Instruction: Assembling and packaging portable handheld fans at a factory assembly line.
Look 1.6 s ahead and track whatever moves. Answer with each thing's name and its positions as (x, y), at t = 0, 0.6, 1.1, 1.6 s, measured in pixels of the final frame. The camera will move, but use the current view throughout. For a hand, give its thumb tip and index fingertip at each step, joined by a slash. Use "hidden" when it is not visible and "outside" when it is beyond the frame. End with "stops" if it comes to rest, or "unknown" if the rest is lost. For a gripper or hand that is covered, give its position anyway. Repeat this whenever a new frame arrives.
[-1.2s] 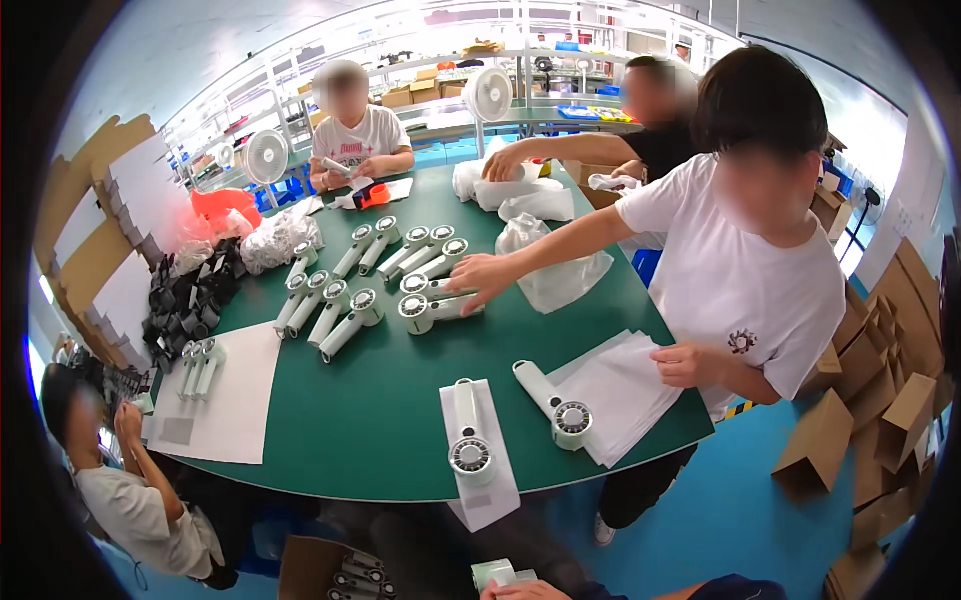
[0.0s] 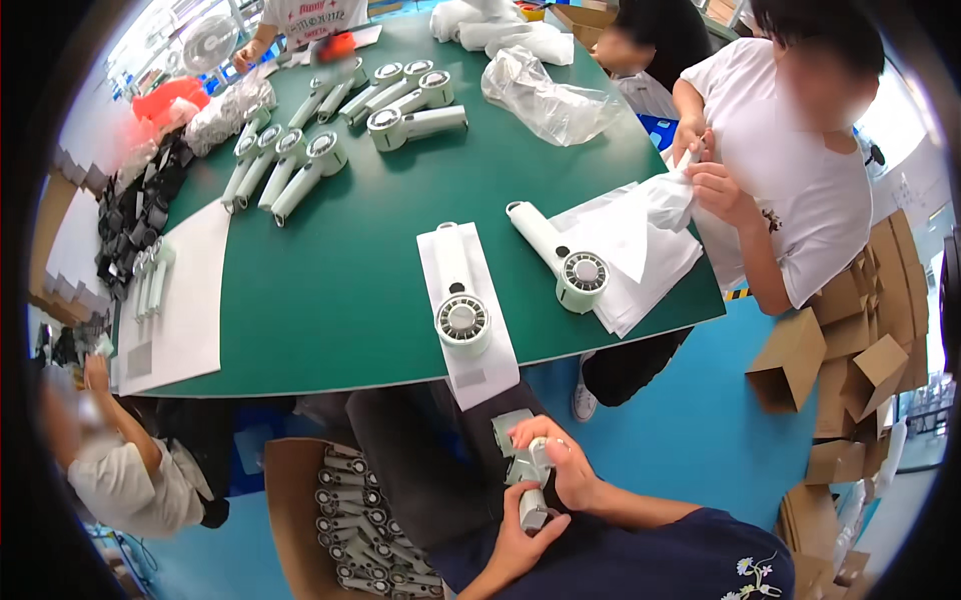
pair of pale green handheld fans: (527, 472) (523, 473) (519, 478) (481, 448)
left hand: (560, 518)/(536, 485) (566, 514)/(549, 493) (551, 498)/(547, 468) (497, 476)/(510, 430)
right hand: (544, 443)/(516, 445) (532, 439)/(510, 438) (533, 388)/(527, 362) (503, 379)/(495, 360)

